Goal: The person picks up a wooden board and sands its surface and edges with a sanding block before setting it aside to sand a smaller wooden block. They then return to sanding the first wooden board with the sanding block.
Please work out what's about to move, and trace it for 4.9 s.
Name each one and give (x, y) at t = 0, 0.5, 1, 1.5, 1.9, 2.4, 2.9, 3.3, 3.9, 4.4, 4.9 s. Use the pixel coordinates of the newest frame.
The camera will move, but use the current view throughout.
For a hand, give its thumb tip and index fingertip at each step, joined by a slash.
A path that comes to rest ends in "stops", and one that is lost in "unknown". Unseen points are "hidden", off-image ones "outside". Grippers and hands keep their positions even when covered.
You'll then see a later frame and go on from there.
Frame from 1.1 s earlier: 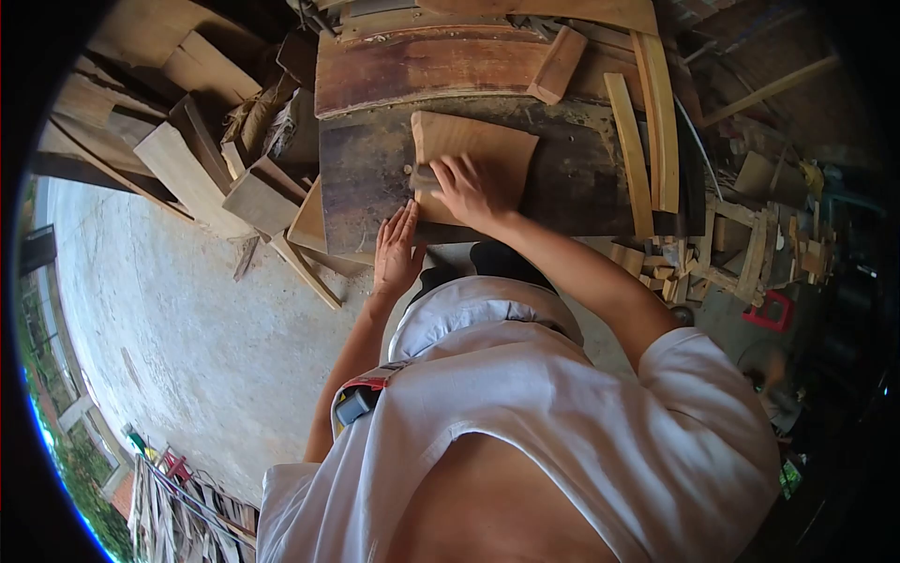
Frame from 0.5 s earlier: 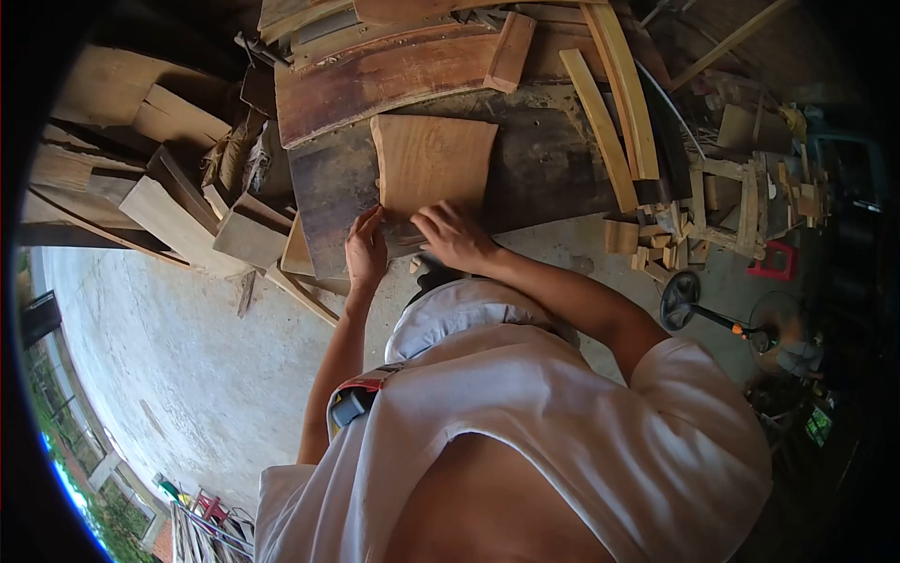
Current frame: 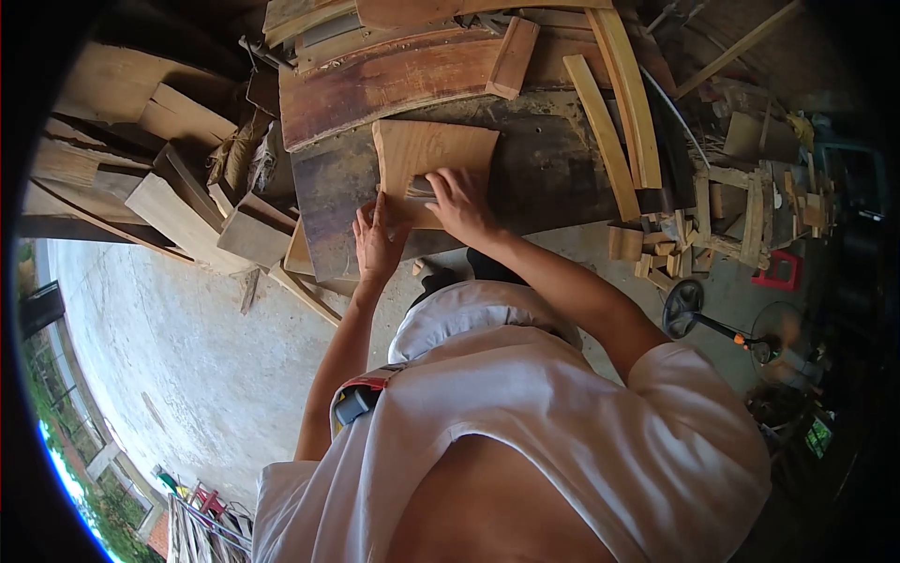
dark sanding block: (427, 187) (488, 122) (474, 124) (441, 135) (415, 119) (411, 119) (392, 128) (392, 141) (384, 139) (438, 131) (479, 140)
right hand: (430, 209)/(430, 179) (485, 134)/(499, 112) (470, 137)/(482, 113) (438, 152)/(443, 125) (415, 136)/(423, 116) (411, 135)/(416, 111) (399, 146)/(402, 123) (396, 155)/(397, 130) (389, 160)/(393, 136) (438, 150)/(445, 124) (475, 156)/(488, 133)

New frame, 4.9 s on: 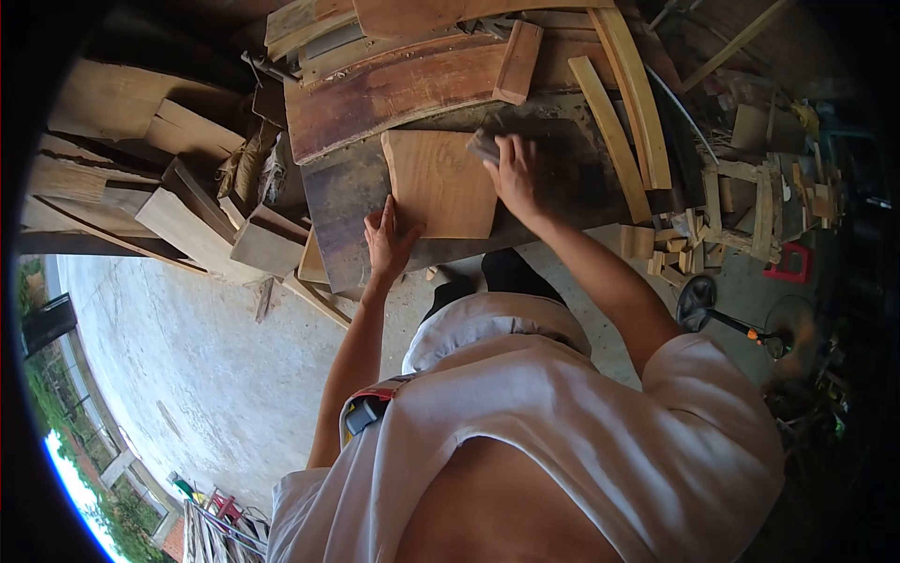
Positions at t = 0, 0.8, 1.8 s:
right hand: (485, 164)/(497, 141) (483, 147)/(492, 125) (467, 166)/(476, 142)

